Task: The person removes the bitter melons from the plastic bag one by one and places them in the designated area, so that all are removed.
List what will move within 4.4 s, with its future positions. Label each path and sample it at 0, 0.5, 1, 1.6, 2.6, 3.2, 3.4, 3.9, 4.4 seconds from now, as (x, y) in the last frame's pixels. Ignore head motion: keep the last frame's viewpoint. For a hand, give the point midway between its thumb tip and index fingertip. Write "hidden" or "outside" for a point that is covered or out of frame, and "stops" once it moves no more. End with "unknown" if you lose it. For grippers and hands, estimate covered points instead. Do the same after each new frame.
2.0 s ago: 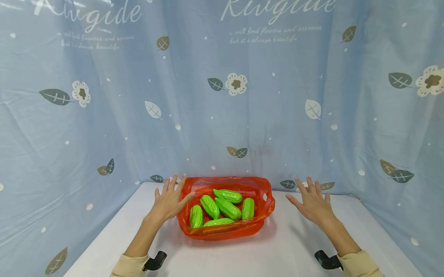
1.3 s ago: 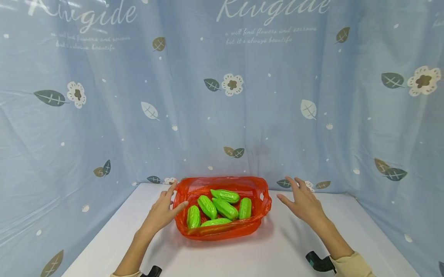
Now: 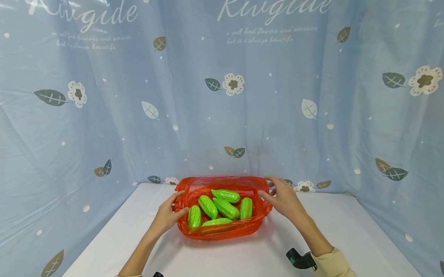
left hand: (183, 202) (183, 203) (183, 204) (183, 205) (183, 210) stops
right hand: (261, 188) (249, 189) (248, 195) (247, 196) (245, 201) (245, 203) stops

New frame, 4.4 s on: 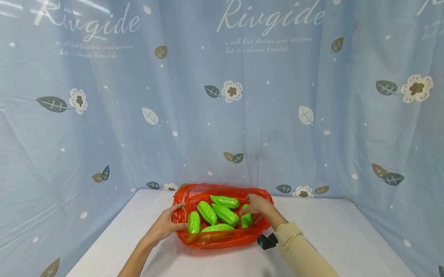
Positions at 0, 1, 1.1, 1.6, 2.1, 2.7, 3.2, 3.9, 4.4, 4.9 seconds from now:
green bitter melon: (247, 216) (248, 216) (248, 216) (247, 216) (247, 215) (246, 214) (246, 209) (254, 206) (263, 205) (276, 204)
right hand: (242, 209) (244, 213) (244, 213) (244, 213) (243, 212) (242, 209) (242, 203) (251, 200) (259, 198) (273, 198)

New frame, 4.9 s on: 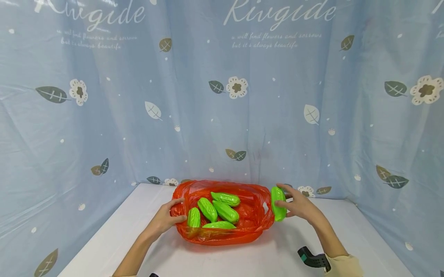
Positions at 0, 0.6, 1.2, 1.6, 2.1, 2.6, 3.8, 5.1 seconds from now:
green bitter melon: (278, 204) (288, 205) (285, 207) (281, 208) stops
right hand: (276, 197) (286, 198) (282, 201) (279, 202) (278, 202) (280, 203) (284, 198) (266, 189)

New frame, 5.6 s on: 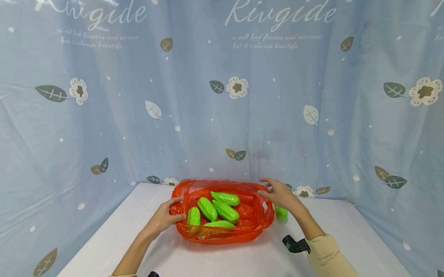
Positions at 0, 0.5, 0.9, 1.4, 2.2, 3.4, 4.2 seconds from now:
right hand: (258, 189) (249, 191) (239, 198) (232, 204) (227, 209) (224, 212) (222, 211)

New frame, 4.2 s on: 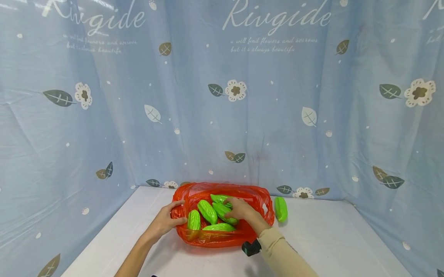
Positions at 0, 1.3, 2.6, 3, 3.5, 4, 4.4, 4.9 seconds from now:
green bitter melon: (225, 213) (229, 211) (245, 206) (252, 206) (263, 205) (270, 207) (276, 208) (282, 208)
right hand: (222, 213) (225, 212) (242, 205) (249, 205) (261, 203) (268, 205) (275, 206) (281, 206)

